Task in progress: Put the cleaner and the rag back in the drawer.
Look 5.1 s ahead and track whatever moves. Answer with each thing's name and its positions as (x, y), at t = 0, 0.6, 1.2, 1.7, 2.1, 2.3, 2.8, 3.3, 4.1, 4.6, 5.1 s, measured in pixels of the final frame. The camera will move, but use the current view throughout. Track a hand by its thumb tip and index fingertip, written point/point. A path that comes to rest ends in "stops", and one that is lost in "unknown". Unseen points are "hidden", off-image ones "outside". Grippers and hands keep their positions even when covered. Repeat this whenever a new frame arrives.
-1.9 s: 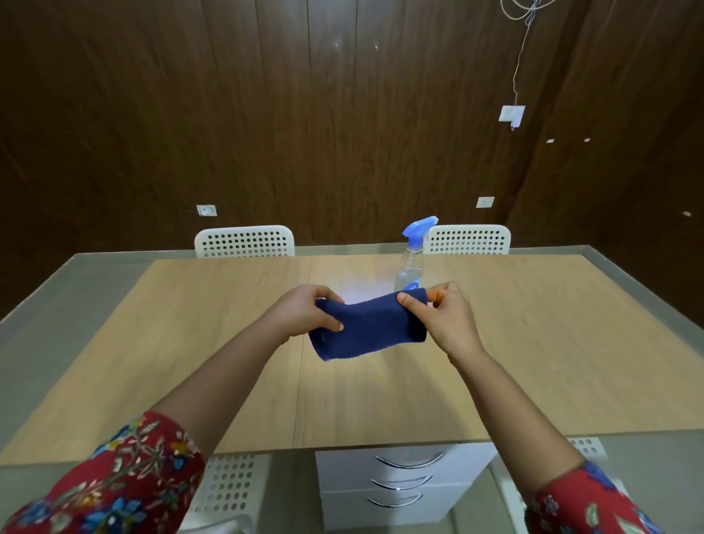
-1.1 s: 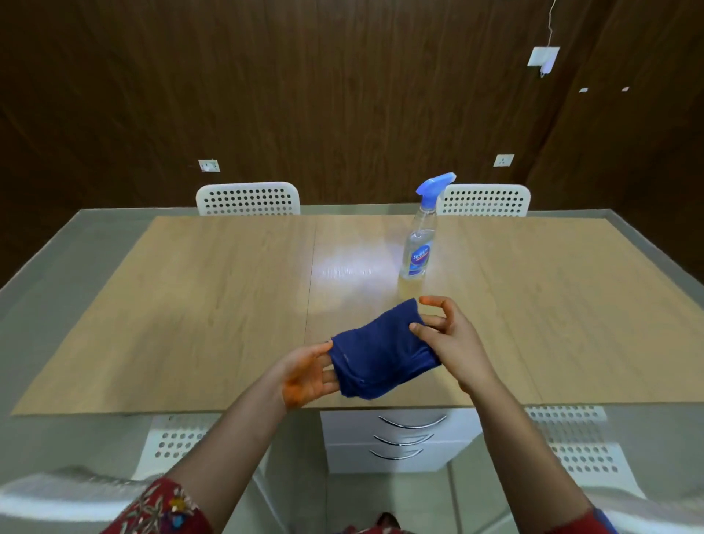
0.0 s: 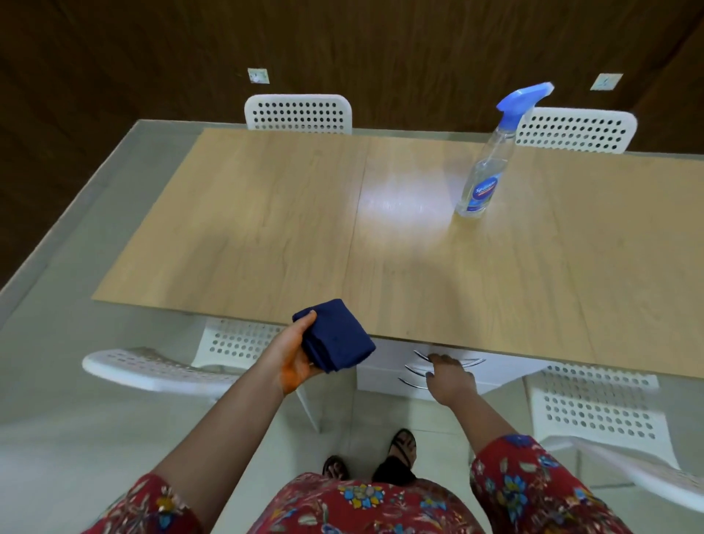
dark blue rag: (336, 335) (339, 399) (424, 419) (407, 410) (409, 397) stops
clear spray bottle with blue nozzle: (492, 163) (492, 163) (492, 163) (492, 163) (492, 163) (492, 163) (494, 177) (469, 336) (472, 384) (470, 379) (477, 378)
white drawer with metal handle: (445, 361) (460, 465) (468, 356) (468, 356) (468, 356) (468, 356) (468, 356) (468, 356) (468, 356) (468, 356) (459, 481)
left hand: (319, 316)/(326, 322) (328, 373)/(332, 375) (376, 381)/(372, 377) (360, 337)/(362, 329) (405, 255)/(401, 244) (409, 247)/(403, 237) (405, 250)/(399, 240) (357, 339)/(358, 318) (353, 360)/(355, 321) (351, 366)/(354, 323) (355, 370)/(353, 325)
right hand: (430, 372)/(430, 355) (416, 454)/(428, 472) (429, 416)/(438, 419) (431, 417)/(436, 421) (474, 248)/(478, 241) (467, 194)/(508, 180) (461, 198)/(497, 181) (459, 392)/(472, 332) (447, 404)/(496, 392) (441, 397)/(494, 389) (457, 508)/(437, 484)

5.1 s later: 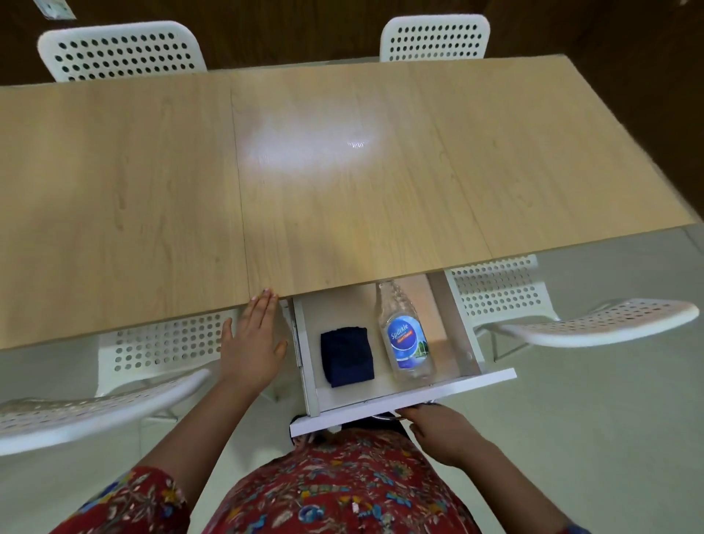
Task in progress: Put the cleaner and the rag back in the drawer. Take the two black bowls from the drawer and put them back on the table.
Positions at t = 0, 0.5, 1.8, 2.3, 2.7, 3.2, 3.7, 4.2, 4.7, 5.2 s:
white drawer with metal handle: (405, 401) (396, 357) (371, 290) stops
white drawer with metal handle: hidden hidden (365, 310) (381, 356) (386, 384) stops
black square bowl: hidden hidden hidden (357, 322) (357, 322) (362, 341) (360, 305) (358, 226) stops
black square bowl: hidden hidden hidden hidden hidden hidden (355, 314) (354, 234) stops
right hand: (409, 421)/(389, 408) (396, 369)/(394, 375) (361, 335)/(356, 311) (357, 369)/(362, 363) (368, 370)/(377, 391) (392, 362)/(390, 358) (391, 314)/(382, 321) (389, 250)/(385, 259) (383, 349)/(380, 357) (381, 396)/(382, 398)

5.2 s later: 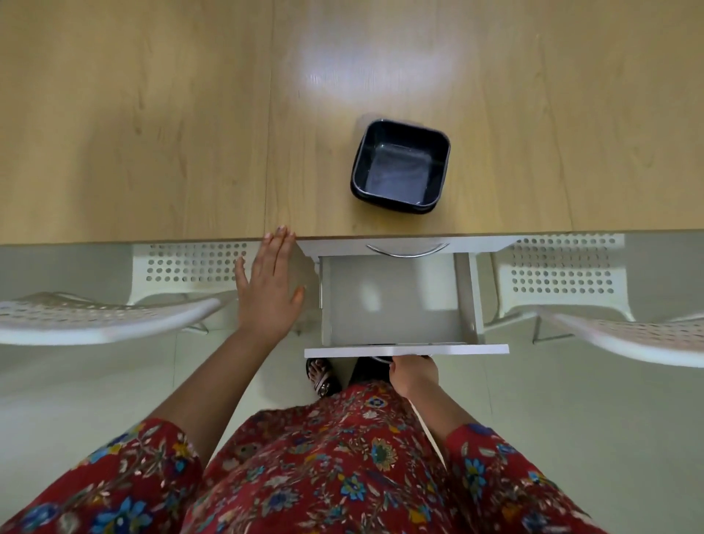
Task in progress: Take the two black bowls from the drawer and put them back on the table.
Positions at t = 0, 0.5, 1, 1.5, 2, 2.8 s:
white drawer with metal handle: (406, 350) (404, 287) (394, 268) (398, 261) (398, 261) hidden
black square bowl: (401, 164) (401, 164) (401, 164) (401, 167) (417, 142) (450, 64)
black square bowl: (398, 173) (398, 173) (398, 173) (398, 173) (391, 181) (329, 50)
left hand: (299, 286)/(285, 232) (300, 286)/(285, 234) (300, 287)/(286, 236) (306, 239)/(299, 219) (353, 173)/(347, 174) (293, 78)/(302, 82)
right hand: (396, 361)/(397, 362) (395, 306)/(394, 305) (391, 293)/(390, 268) (427, 177)/(450, 161) (450, 164)/(466, 130) (486, 65)/(485, 58)

